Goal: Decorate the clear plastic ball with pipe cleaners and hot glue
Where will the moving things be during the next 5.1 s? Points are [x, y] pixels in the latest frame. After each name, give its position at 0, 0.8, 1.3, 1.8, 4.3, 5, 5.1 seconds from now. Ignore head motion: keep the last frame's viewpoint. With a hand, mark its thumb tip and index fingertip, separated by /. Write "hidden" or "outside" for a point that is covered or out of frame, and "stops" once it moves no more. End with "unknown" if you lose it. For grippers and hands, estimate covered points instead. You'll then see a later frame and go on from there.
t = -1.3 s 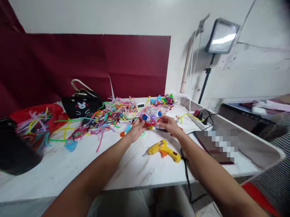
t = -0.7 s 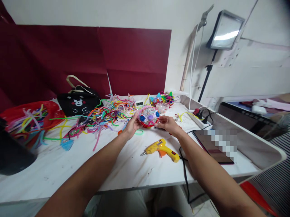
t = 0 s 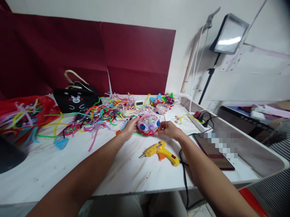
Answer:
right hand: [157, 134]/[159, 132] [157, 136]/[158, 131] [158, 136]/[158, 129] [161, 138]/[160, 130] [169, 118]/[168, 120] stops

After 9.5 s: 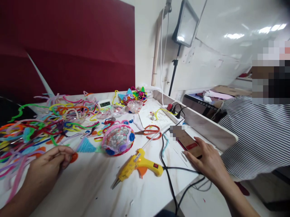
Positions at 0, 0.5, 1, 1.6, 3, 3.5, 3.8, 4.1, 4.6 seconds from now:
smartphone with red edge: [187, 142] [189, 140] [187, 137] [180, 140] stops
green pipe cleaner: hidden hidden hidden hidden [45, 133] [44, 124] [38, 119] [34, 133] [34, 151]
right hand: [185, 151]/[193, 138] [187, 147]/[196, 135] [186, 144]/[195, 133] unknown

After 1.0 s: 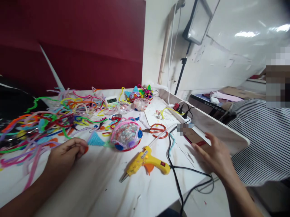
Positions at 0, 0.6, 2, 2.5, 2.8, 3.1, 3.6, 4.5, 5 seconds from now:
smartphone with red edge: [194, 137] [189, 140] stops
green pipe cleaner: hidden hidden [58, 125] [57, 116] [53, 111] [51, 123] [51, 140] [63, 125] [39, 138]
left hand: [82, 148]/[85, 148] [76, 158]/[87, 156] [69, 134]/[63, 135] [49, 126]/[53, 132] [21, 120]/[30, 123] [15, 137]/[27, 136] [21, 159]/[33, 162] [3, 154]/[12, 154] outside/[2, 155]

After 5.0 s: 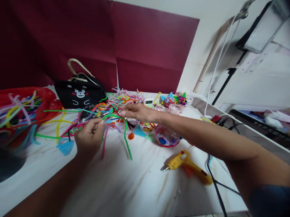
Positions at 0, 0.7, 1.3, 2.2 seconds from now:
green pipe cleaner: [119, 117] [135, 122] [164, 134] [186, 163]
left hand: [103, 123]/[103, 122] [115, 133]/[118, 133] [132, 139]/[134, 143] [159, 161]/[153, 164]
right hand: [123, 114]/[125, 116] [129, 125]/[140, 125] [170, 135]/[177, 140] [223, 175]/[215, 177]

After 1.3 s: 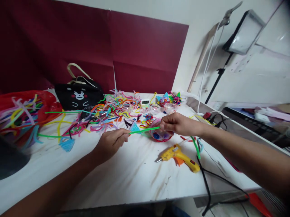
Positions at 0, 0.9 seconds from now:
green pipe cleaner: [155, 128] [173, 151]
left hand: [127, 134]/[129, 138] [151, 152]/[146, 155]
right hand: [160, 129]/[166, 133] [201, 159]/[195, 161]

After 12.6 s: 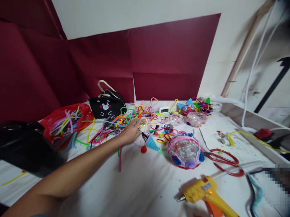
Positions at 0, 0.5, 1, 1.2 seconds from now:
green pipe cleaner: [127, 111] [129, 117] [131, 122] [133, 115]
left hand: [141, 132]/[143, 120] [130, 124]/[132, 125] [127, 128]/[126, 130] [119, 122]/[118, 119]

